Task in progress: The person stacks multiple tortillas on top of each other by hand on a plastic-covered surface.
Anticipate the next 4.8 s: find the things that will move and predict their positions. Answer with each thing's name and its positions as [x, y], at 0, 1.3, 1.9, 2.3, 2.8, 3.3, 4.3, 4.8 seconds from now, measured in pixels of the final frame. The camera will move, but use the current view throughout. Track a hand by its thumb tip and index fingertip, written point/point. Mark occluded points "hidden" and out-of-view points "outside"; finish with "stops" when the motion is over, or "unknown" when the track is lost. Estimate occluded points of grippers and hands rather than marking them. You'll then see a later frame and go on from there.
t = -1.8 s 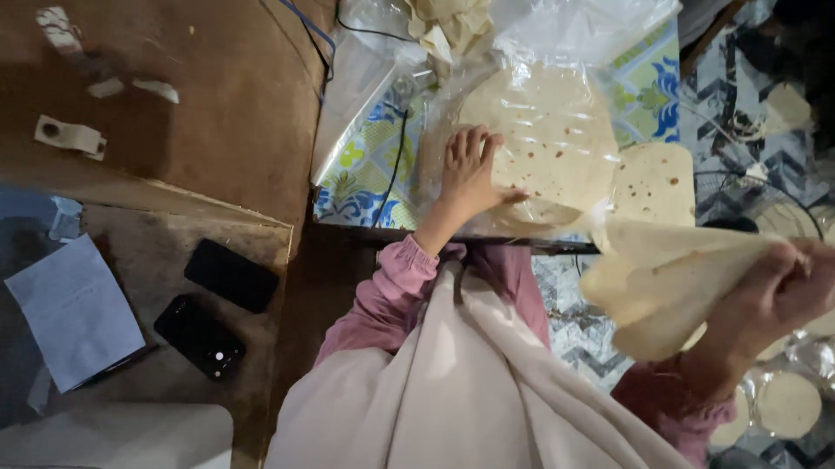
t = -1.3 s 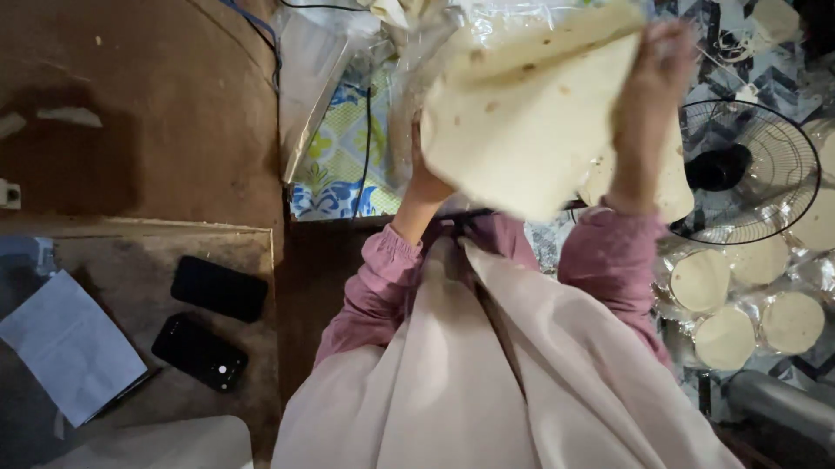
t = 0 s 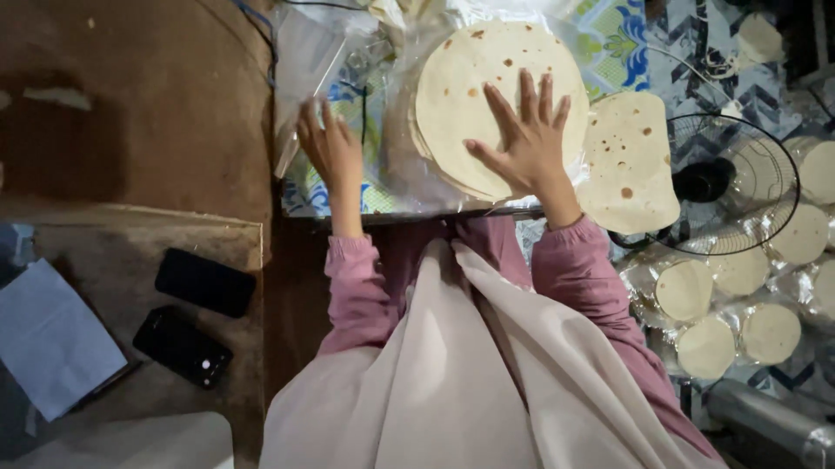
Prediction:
clear plastic sheet: hidden [313, 80] [335, 100] [330, 79] [408, 65] [489, 89] [499, 102] [497, 100]
left hand: [349, 123]/[341, 100] [315, 126]/[303, 109] [369, 145]/[364, 143] [348, 131]/[335, 133] [330, 117]/[321, 107] [298, 71]/[302, 43] [433, 77]/[428, 66] [416, 97]/[411, 107]
right hand: [469, 145]/[489, 87] [472, 140]/[489, 88] [368, 162]/[363, 145] [364, 104]/[362, 109] [467, 37]/[475, 33] [571, 90]/[602, 51] [581, 82]/[602, 30] [578, 103]/[581, 56]

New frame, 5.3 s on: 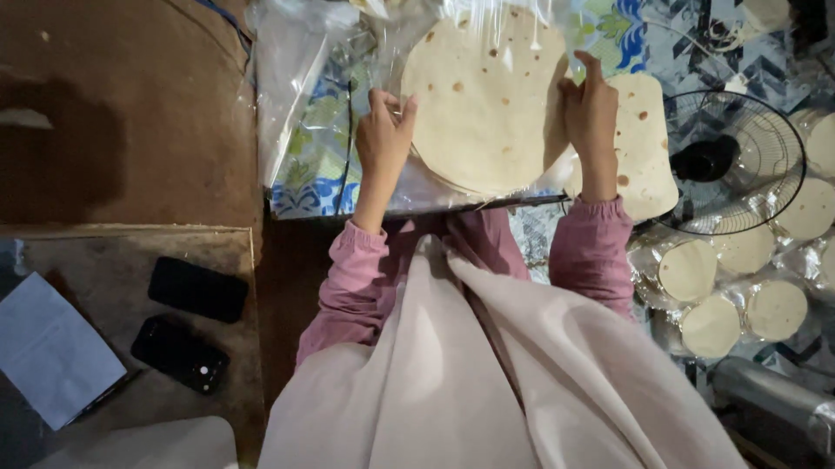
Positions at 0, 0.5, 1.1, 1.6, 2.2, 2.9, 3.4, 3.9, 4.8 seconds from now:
round tortilla with dark speckles: [631, 146] [631, 146] [631, 146] [631, 146] [631, 146] [631, 146] [616, 156] [619, 155] [612, 158]
left hand: [412, 98]/[393, 107] [394, 111]/[387, 120] [400, 135]/[395, 128] [398, 121]/[393, 102] [390, 126]/[376, 115] [446, 114]/[425, 70] [463, 131]/[425, 71] [465, 129]/[431, 70] [457, 133]/[424, 77]
right hand: [567, 83]/[582, 55] [575, 75]/[569, 54] [561, 89]/[553, 60] [563, 88]/[557, 60] [566, 84]/[559, 56] [553, 92]/[569, 57] [651, 136]/[658, 136] [670, 146]/[667, 154] [657, 151]/[658, 166]

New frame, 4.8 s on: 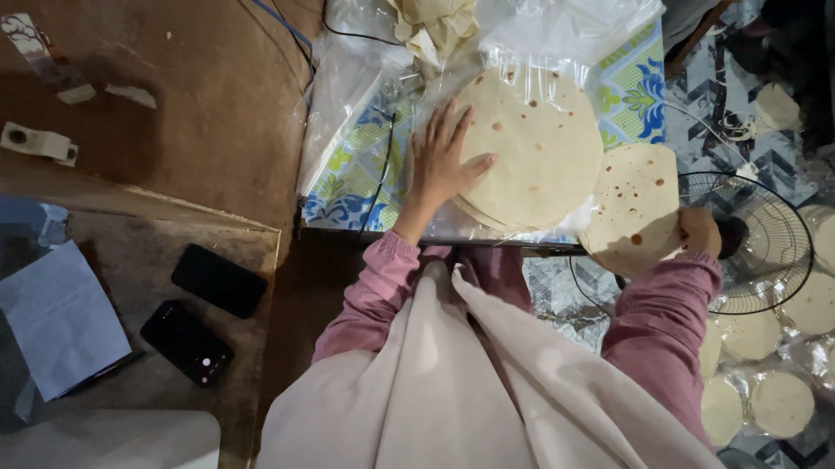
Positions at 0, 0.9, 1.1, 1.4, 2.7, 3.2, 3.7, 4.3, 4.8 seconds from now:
right hand: [677, 207]/[677, 222] [675, 171]/[675, 168] [676, 170]/[681, 169] [682, 178]/[691, 181] [675, 166]/[688, 163] [687, 180]/[691, 182] [688, 199]/[694, 207] [710, 205]/[709, 206] [658, 206]/[665, 186]

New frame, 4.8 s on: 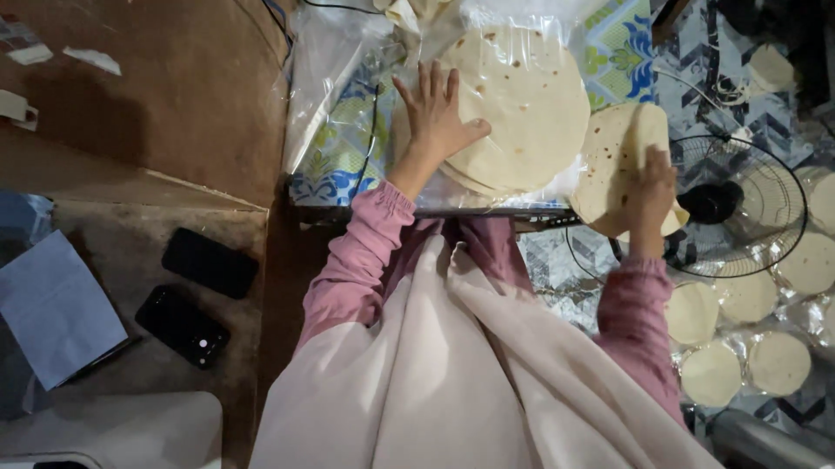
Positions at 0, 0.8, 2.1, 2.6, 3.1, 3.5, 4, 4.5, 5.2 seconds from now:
round tortilla with dark speckles: [624, 169] [543, 248] [510, 112] [510, 114] [509, 101] [508, 112] [520, 101] [510, 105] [510, 105]
left hand: [485, 125]/[451, 66] [519, 155]/[504, 104] [489, 147]/[483, 112] [445, 98]/[435, 72] [453, 124]/[395, 70] [454, 114]/[424, 76] [512, 121]/[508, 82] [535, 91]/[496, 48] [437, 71]/[437, 43]
right hand: [643, 170]/[650, 149] [541, 285]/[522, 272] [600, 93]/[581, 93] [567, 99]/[571, 74] [567, 134]/[605, 75] [565, 117]/[595, 73] [544, 115]/[558, 81] [524, 132]/[559, 91] [668, 163]/[683, 162]

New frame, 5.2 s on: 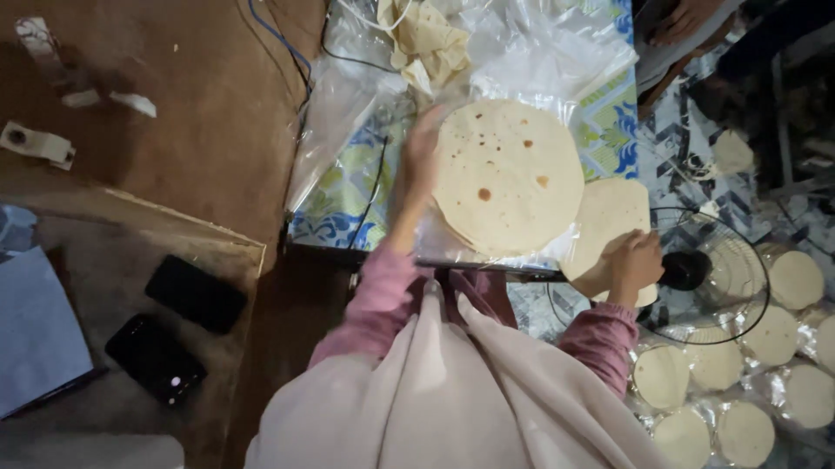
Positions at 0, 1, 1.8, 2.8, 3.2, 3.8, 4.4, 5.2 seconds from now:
pale round tortilla: [609, 237] [609, 237] [609, 237] [609, 237] [609, 237] [600, 229] [599, 230] [590, 226]
clear plastic sheet: hidden [480, 210] [495, 198] [499, 170] [496, 166] stops
left hand: [436, 134]/[438, 110] [454, 220]/[458, 206] [412, 201]/[418, 195] [442, 154]/[422, 166] [431, 156]/[413, 168] [419, 171]/[410, 174] [440, 159]/[429, 126] [496, 190]/[497, 164]
right hand: [640, 229]/[653, 229] [520, 230]/[484, 200] [580, 175]/[576, 181] [556, 164]/[586, 137] [565, 166]/[575, 150] [646, 230]/[643, 235] [648, 229]/[648, 233] [637, 219]/[644, 229]

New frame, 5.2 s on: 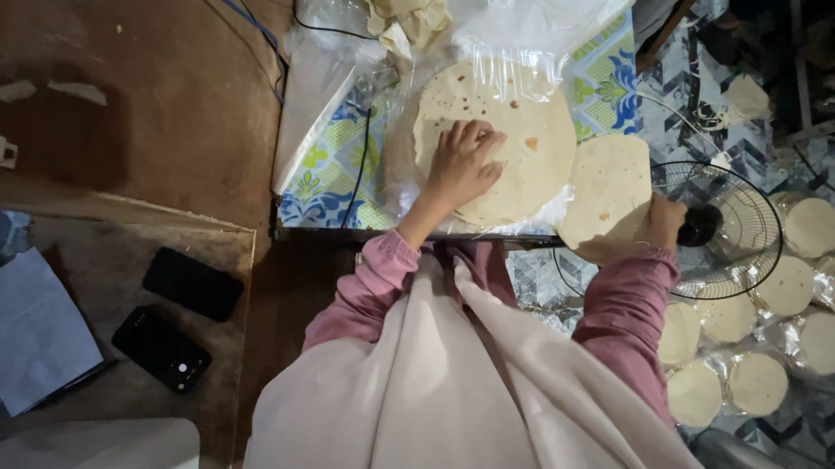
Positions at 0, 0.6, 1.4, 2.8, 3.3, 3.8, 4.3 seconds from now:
pale round tortilla: [605, 198] [612, 203] [598, 279] [502, 126] [497, 137] stops
left hand: [503, 166]/[503, 137] [507, 171]/[505, 144] [509, 174]/[505, 145] [438, 116]/[427, 93] [444, 102]/[434, 82] [451, 144]/[412, 92] [433, 135]/[412, 100]
right hand: [656, 189]/[663, 199] [646, 187]/[657, 192] [634, 270]/[617, 254] [561, 120]/[580, 98] [572, 107]/[585, 99] [556, 154]/[587, 111] [562, 162]/[594, 124]

